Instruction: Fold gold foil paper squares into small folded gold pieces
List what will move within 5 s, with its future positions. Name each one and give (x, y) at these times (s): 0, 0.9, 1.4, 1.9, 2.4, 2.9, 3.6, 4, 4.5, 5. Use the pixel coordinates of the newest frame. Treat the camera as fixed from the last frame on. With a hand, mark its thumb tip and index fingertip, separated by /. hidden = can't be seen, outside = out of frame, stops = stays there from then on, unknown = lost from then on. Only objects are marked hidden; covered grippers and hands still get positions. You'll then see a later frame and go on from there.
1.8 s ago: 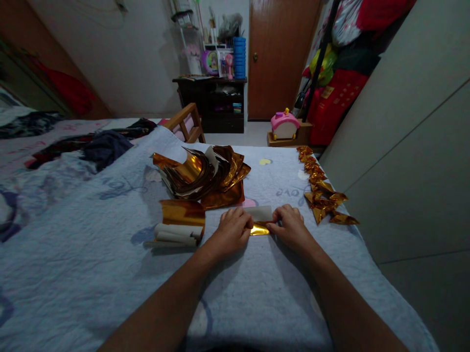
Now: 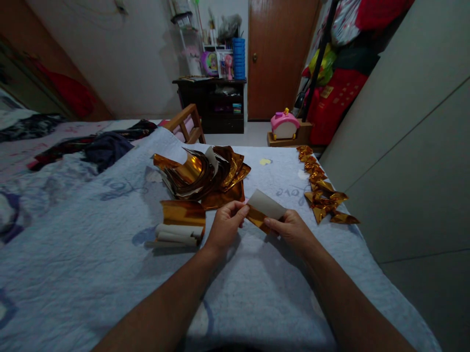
gold foil paper piece with white backing: (264, 211) (258, 215) (252, 218) (255, 224) stops
left hand: (251, 206)/(249, 213) (251, 209)/(247, 212) (250, 212)/(245, 208) (246, 221)/(250, 216) (249, 240)/(256, 239) (255, 233)/(253, 237) (253, 230)/(253, 234) (253, 228)/(253, 233) (253, 229)/(253, 233) (255, 232)/(251, 235)
right hand: (263, 220)/(260, 221) (274, 216)/(276, 193) (259, 231)/(256, 233) (260, 236)/(256, 242) (261, 234)/(259, 240) (263, 230)/(263, 237) (262, 231)/(264, 235) stops

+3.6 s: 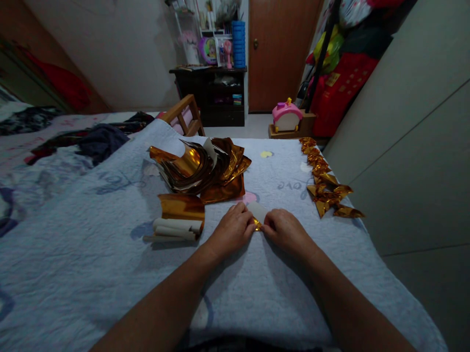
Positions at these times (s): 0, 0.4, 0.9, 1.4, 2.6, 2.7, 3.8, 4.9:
left hand: (254, 224)/(254, 228) (254, 222)/(254, 227) (254, 223)/(254, 227) (256, 226)/(251, 229) (254, 226)/(252, 227) (253, 227)/(251, 227) (252, 226)/(252, 227) (251, 228)/(257, 195)
right hand: (263, 225)/(265, 229) (263, 223)/(266, 228) (263, 222)/(265, 227) (263, 222)/(266, 226) (261, 222)/(262, 223) (261, 222)/(262, 223) (266, 224)/(259, 212) (260, 225)/(259, 202)

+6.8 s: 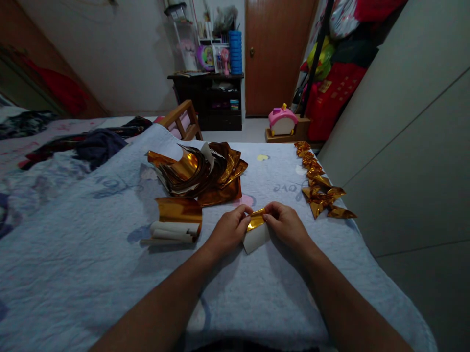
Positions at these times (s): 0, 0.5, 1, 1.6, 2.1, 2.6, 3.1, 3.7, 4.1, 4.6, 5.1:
gold foil paper piece with white backing: (256, 231) (255, 232) (255, 233) (255, 238) stops
left hand: (251, 217)/(254, 219) (250, 219)/(253, 213) (250, 223)/(252, 220) (250, 224)/(251, 227) (250, 224)/(255, 222) (252, 224)/(255, 225) (254, 226)/(255, 229) stops
right hand: (265, 215)/(262, 216) (263, 220)/(265, 221) (263, 222)/(261, 222) (263, 223)/(259, 226) (264, 227)/(257, 228) (261, 228)/(255, 230) (262, 229)/(255, 232) (263, 229)/(255, 232) (264, 228)/(258, 231) (263, 223)/(261, 225) (263, 223)/(260, 224)

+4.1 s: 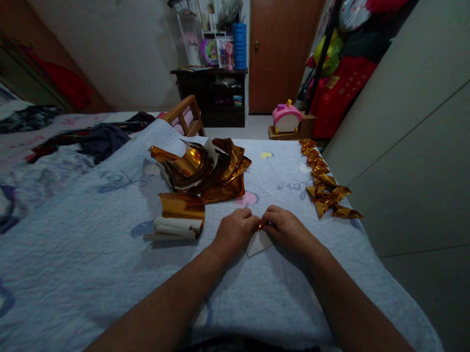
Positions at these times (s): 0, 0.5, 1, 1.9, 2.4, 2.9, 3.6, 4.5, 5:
right hand: (266, 226)/(260, 229) (266, 221)/(263, 223) (266, 221)/(263, 222) (267, 225)/(260, 229) (267, 226)/(259, 229) (265, 228)/(256, 229) (265, 217)/(262, 212) (262, 217)/(262, 207) (269, 220)/(264, 200)

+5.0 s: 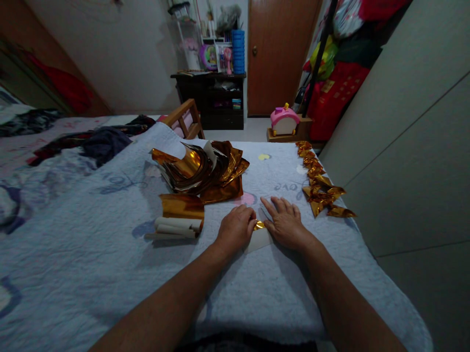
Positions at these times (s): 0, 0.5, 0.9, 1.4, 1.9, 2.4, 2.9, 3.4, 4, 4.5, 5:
left hand: (253, 220)/(254, 223) (253, 220)/(254, 223) (254, 219)/(256, 220) (260, 222)/(262, 226) (260, 226)/(263, 227) (261, 227)/(260, 228) (261, 227)/(259, 228) (259, 229)/(256, 232) (259, 231)/(258, 234) (258, 225)/(260, 226) (257, 227)/(256, 224)
right hand: (266, 220)/(261, 200) (272, 213)/(268, 214) (272, 226)/(268, 224) (271, 219)/(267, 223) (270, 218)/(267, 222) (270, 219)/(268, 222) (264, 220)/(267, 219) (266, 219)/(264, 215) (271, 217)/(265, 213) (264, 221)/(265, 220) (263, 223)/(261, 219)

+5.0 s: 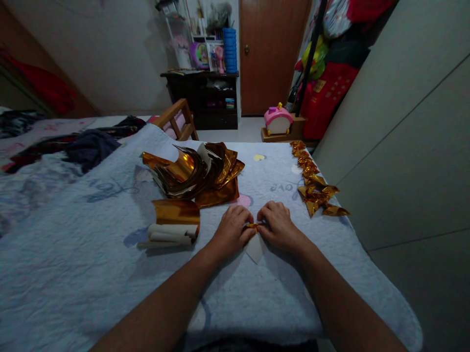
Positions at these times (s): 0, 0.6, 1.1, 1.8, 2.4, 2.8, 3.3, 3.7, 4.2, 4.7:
gold foil paper piece with white backing: (254, 240) (254, 238) (254, 232) (248, 222) stops
left hand: (254, 229)/(253, 226) (251, 221)/(253, 231) (256, 220)/(255, 214) (247, 211)/(251, 209) (246, 219)/(252, 214) (244, 226)/(248, 213) (243, 225)/(249, 215) (247, 225)/(251, 218) (247, 226)/(252, 219) (246, 226)/(252, 222)
right hand: (260, 224)/(258, 221) (259, 222)/(258, 227) (259, 216)/(259, 220) (255, 237)/(248, 220) (253, 232)/(250, 234) (251, 231)/(247, 234) (252, 230)/(247, 233) (252, 226)/(252, 229) (253, 222)/(253, 226) (251, 222)/(253, 225)

